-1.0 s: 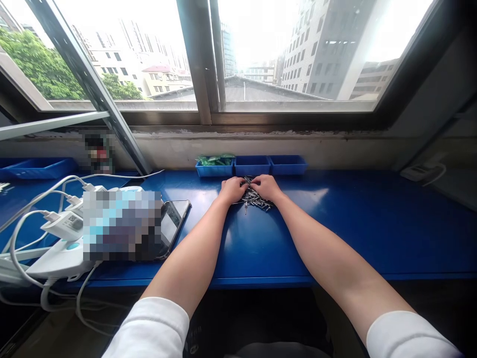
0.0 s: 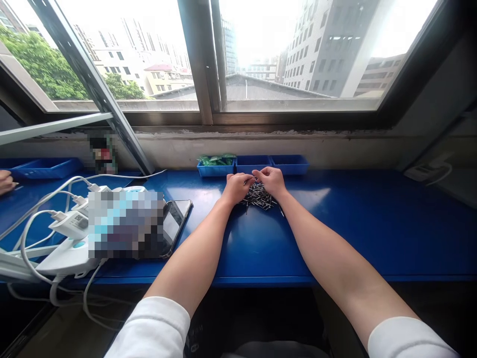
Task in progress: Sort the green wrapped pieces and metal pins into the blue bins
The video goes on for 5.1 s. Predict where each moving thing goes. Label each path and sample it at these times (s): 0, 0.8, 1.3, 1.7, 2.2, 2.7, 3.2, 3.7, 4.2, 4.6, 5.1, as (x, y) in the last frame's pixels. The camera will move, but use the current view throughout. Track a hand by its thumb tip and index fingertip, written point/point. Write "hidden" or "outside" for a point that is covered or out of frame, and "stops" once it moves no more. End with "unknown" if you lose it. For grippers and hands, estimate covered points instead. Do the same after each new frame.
metal pin: (253, 176) (268, 162) hidden hidden hidden hidden hidden hidden hidden hidden hidden
metal pin: hidden hidden hidden hidden hidden hidden (251, 178) (254, 176) (252, 176) (250, 177) (269, 163)
left hand: (254, 179)/(255, 180) (244, 177)/(242, 170) (242, 179)/(243, 176) (246, 180)/(243, 178) (245, 182)/(247, 183) (247, 183)/(248, 182) (248, 185)/(248, 183) (252, 179)/(254, 178) (248, 177)/(251, 177) (246, 177)/(249, 176) (231, 172)/(232, 168)
right hand: (253, 170)/(258, 177) (269, 167)/(270, 162) (270, 173)/(278, 160) (264, 172)/(268, 164) (251, 187)/(251, 183) (254, 185)/(251, 185) (252, 179)/(252, 178) (256, 170)/(258, 174) (254, 177)/(255, 175) (254, 176)/(254, 175) (273, 170)/(271, 164)

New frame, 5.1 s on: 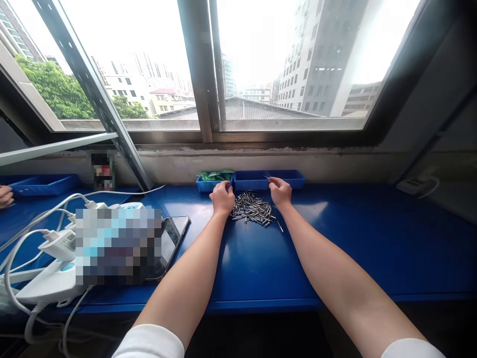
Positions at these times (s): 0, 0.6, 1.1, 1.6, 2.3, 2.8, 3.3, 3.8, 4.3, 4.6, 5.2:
metal pin: hidden hidden hidden hidden hidden hidden hidden (257, 192) (252, 192) (251, 190) (274, 177)
left hand: (230, 187)/(231, 183) (240, 195)/(238, 188) (257, 203)/(248, 194) (255, 204)/(250, 198) (240, 195)/(244, 192) (236, 193)/(239, 190) (239, 195)/(242, 193) (246, 193)/(248, 188) (247, 192)/(250, 192) (246, 191)/(249, 192) (232, 193)/(231, 187)
right hand: (271, 184)/(268, 179) (271, 188)/(278, 174) (269, 190)/(277, 176) (255, 194)/(253, 188) (259, 195)/(252, 194) (259, 195)/(255, 194) (266, 197)/(262, 192) (261, 190)/(257, 193) (257, 188)/(255, 195) (256, 186)/(253, 190) (279, 174)/(274, 177)

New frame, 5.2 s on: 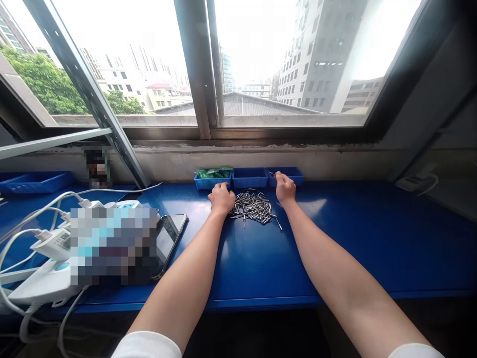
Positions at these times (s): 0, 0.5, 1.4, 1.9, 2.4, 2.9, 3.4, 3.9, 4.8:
metal pin: hidden hidden hidden hidden hidden hidden (253, 185) (259, 183) (282, 174)
left hand: (230, 191)/(229, 185) (251, 205)/(239, 190) (263, 211)/(251, 192) (258, 208)/(251, 192) (256, 197)/(248, 190) (249, 191)/(251, 190) (244, 189)/(247, 191) (245, 188)/(246, 187) (229, 190)/(231, 187)
right hand: (278, 172)/(273, 174) (267, 185)/(265, 186) (273, 186)/(268, 192) (263, 195)/(259, 200) (260, 185)/(256, 190) (259, 184)/(257, 195) (256, 183)/(253, 186) (261, 177)/(255, 186) (294, 170)/(279, 174)

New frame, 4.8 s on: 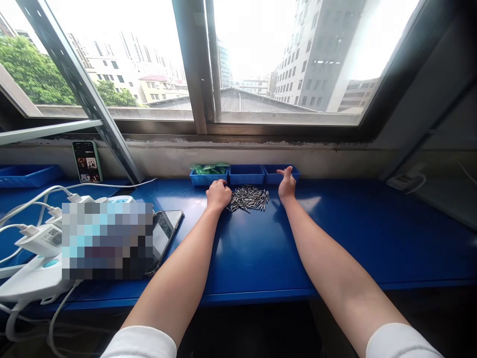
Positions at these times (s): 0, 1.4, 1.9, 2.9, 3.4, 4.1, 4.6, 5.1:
metal pin: hidden hidden (230, 198) (246, 184) (267, 171) hidden hidden hidden
left hand: (225, 187)/(227, 184) (226, 205)/(225, 207) (229, 202)/(225, 201) (243, 183)/(243, 187) (231, 181)/(227, 177) (249, 196)/(241, 189) (247, 194)/(244, 192) (245, 191)/(244, 184)
right hand: (291, 167)/(276, 172) (261, 184)/(262, 192) (263, 179)/(262, 188) (250, 181)/(249, 183) (266, 178)/(269, 169) (259, 187)/(261, 184) (257, 192)/(255, 192) (256, 185)/(252, 185)

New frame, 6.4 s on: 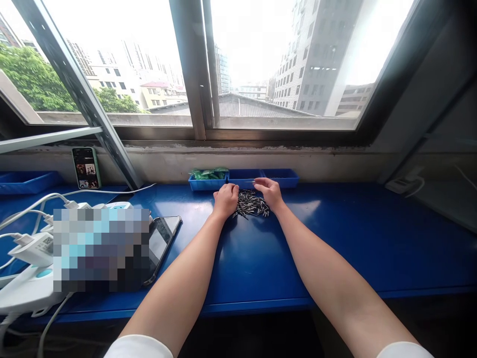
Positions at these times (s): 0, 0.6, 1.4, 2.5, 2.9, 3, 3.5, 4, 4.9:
metal pin: hidden hidden (251, 191) (253, 182) (266, 178) hidden hidden hidden hidden
metal pin: hidden hidden hidden hidden hidden hidden hidden (222, 210) (245, 191)
left hand: (236, 186)/(238, 190) (227, 193)/(231, 192) (236, 191)/(237, 192) (237, 190)/(234, 183) (222, 195)/(224, 190) (222, 197)/(224, 192) (220, 203)/(224, 200) (222, 209)/(222, 208) (241, 191)/(244, 192)
right hand: (256, 185)/(254, 181) (266, 184)/(268, 176) (254, 191)/(252, 187) (257, 185)/(255, 182) (268, 181)/(275, 173) (268, 181)/(275, 172) (263, 189)/(260, 188) (261, 190)/(259, 190) (249, 192)/(248, 192)

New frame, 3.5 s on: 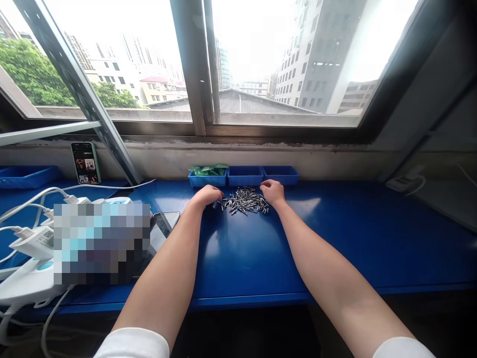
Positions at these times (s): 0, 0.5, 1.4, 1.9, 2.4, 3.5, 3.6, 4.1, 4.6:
metal pin: hidden (222, 207) (245, 188) (263, 175) hidden hidden hidden hidden hidden
left hand: (220, 200)/(225, 197) (222, 206)/(222, 205) (241, 188)/(244, 189) (223, 185)/(224, 186) (242, 186)/(242, 188) (241, 191)/(245, 193) (240, 191)/(245, 192) (245, 193)/(248, 191) (243, 188)/(246, 190)
right hand: (263, 186)/(260, 186) (261, 187)/(259, 187) (249, 188)/(248, 189) (267, 179)/(266, 174) (266, 179)/(268, 173) (248, 193)/(246, 194) (247, 194)/(246, 194) (252, 186)/(253, 185) (249, 187)/(251, 188)

